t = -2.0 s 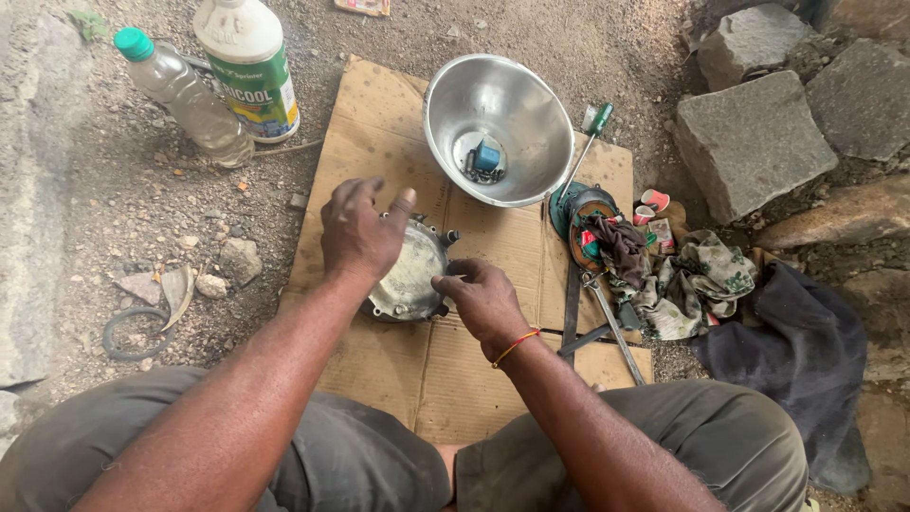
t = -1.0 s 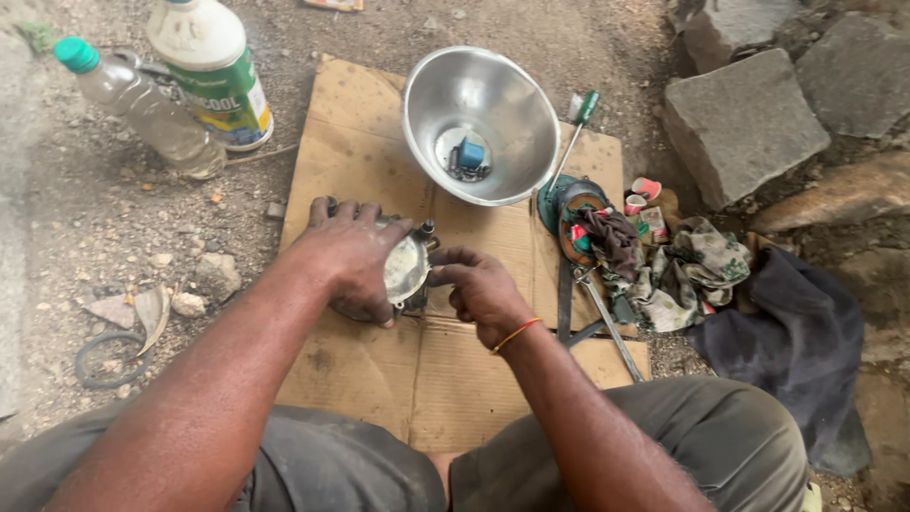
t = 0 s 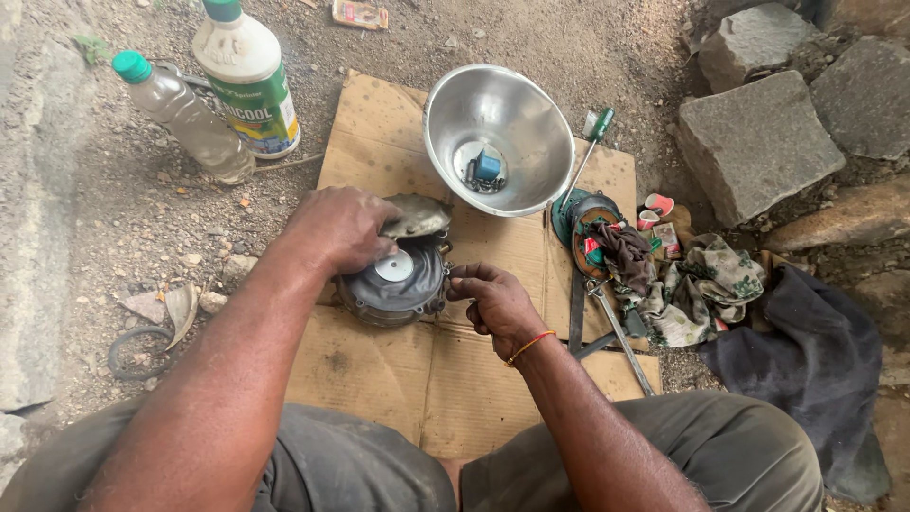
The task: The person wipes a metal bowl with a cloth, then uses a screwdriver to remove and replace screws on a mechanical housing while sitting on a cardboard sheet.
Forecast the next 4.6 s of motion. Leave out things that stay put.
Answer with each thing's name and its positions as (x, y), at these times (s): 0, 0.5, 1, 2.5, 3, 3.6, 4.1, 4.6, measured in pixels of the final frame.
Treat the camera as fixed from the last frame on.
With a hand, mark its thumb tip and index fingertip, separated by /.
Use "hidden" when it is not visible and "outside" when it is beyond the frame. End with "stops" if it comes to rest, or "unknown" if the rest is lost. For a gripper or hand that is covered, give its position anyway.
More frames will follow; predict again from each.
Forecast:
round metal cover plate: (407, 216) (350, 166) (337, 163) stops
round mechanical housing with black diaphragm: (395, 276) (389, 271) (387, 269) (415, 287) (415, 289) (414, 279) (412, 273) (413, 285)
left hand: (396, 256)/(399, 219) (320, 145)/(316, 165) (340, 203)/(326, 214) (418, 216)/(420, 211) (415, 217)/(419, 211) (398, 217)/(386, 211) (402, 218)/(399, 213) (400, 229)/(397, 218)
right hand: (459, 282)/(452, 278) (461, 280)/(457, 276) (479, 276)/(480, 269) (431, 241)/(440, 241) (433, 244)/(437, 229) (451, 240)/(463, 242) (442, 224)/(447, 216) (417, 233)/(418, 227)

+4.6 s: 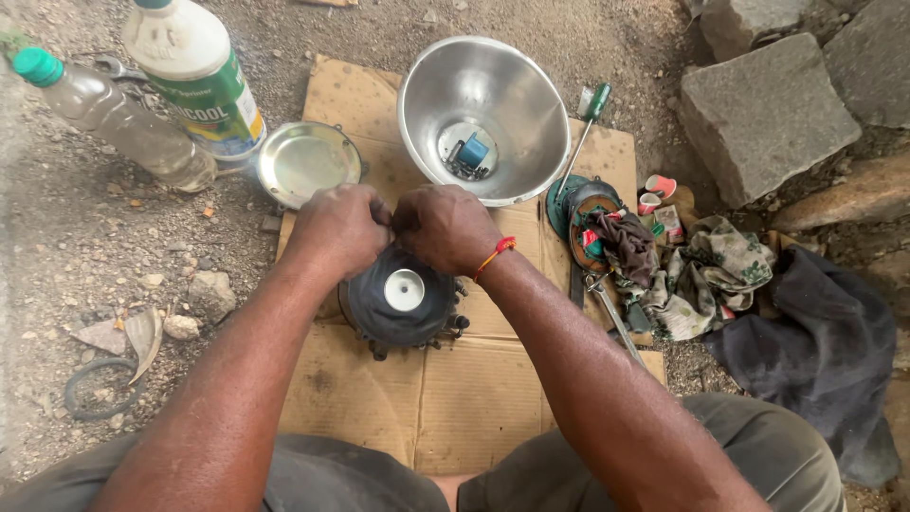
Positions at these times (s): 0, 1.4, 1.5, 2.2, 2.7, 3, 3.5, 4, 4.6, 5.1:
left hand: (383, 232)/(380, 220) (374, 243)/(363, 227) (372, 243)/(365, 230) (374, 246)/(370, 233) (403, 246)/(397, 231) (408, 250)/(400, 237) (401, 255)/(393, 242) (415, 256)/(413, 242) (407, 239)/(410, 239) (415, 249)/(417, 241)
right hand: (402, 237)/(403, 229) (393, 260)/(392, 244) (402, 262)/(402, 241) (409, 253)/(410, 242) (431, 273)/(436, 259) stops

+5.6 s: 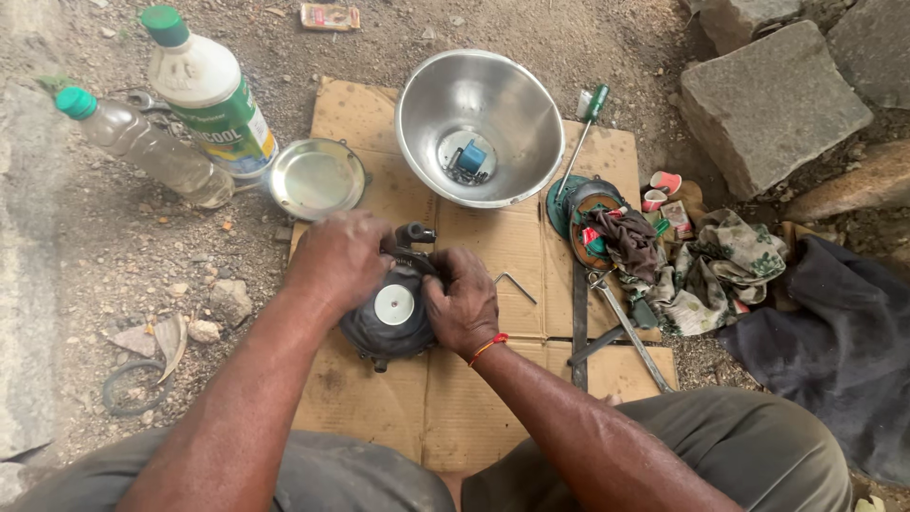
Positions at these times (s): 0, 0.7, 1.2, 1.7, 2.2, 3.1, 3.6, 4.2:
left hand: (389, 262)/(381, 253) (379, 251)/(379, 240) (369, 268)/(369, 246) (375, 263)/(363, 247) (369, 263)/(365, 244) (369, 264)/(350, 255) stops

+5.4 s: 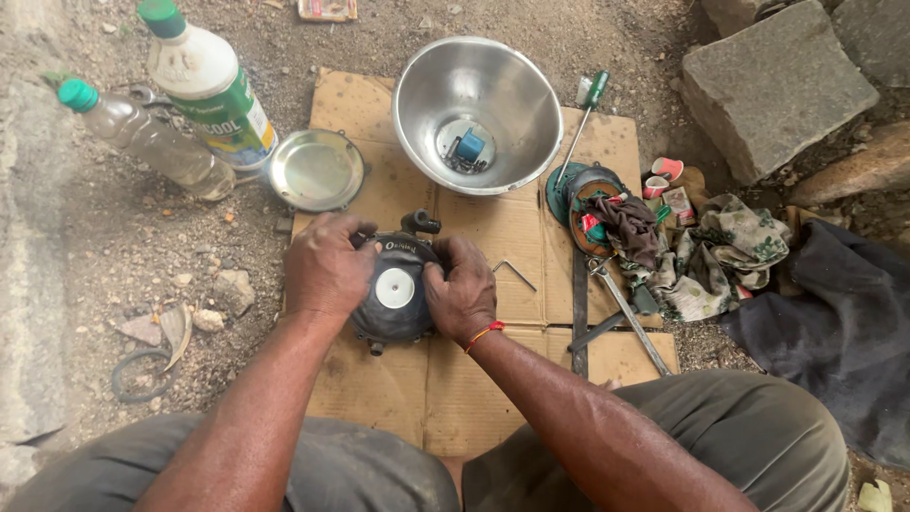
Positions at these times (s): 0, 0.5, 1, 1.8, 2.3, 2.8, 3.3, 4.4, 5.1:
left hand: (374, 246)/(367, 230) (375, 236)/(374, 238) (371, 233)/(374, 229) (373, 250)/(369, 234) (363, 227)/(376, 236) (369, 242)/(373, 238) (395, 251)/(388, 232) (412, 253)/(401, 247) (416, 249)/(405, 235)

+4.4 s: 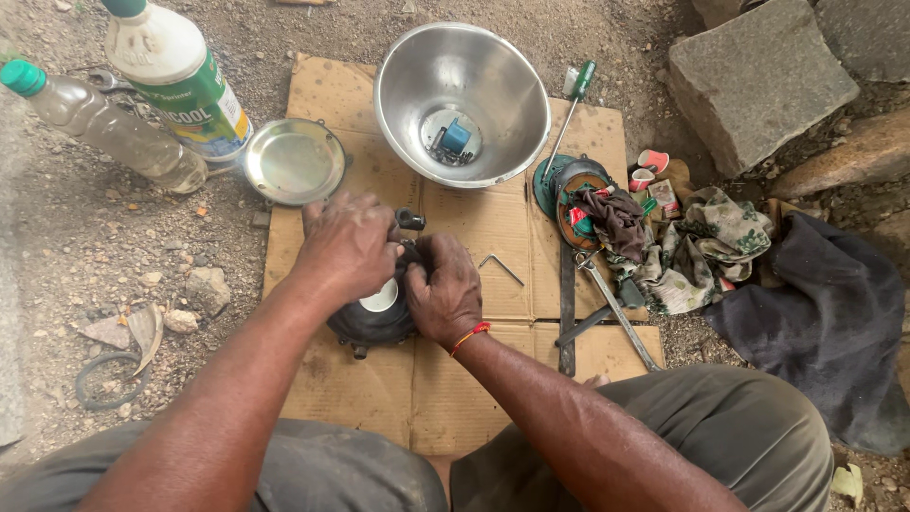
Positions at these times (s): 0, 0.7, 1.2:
right hand: (415, 261)/(421, 250) (418, 254)/(421, 249) (445, 245)/(433, 245)

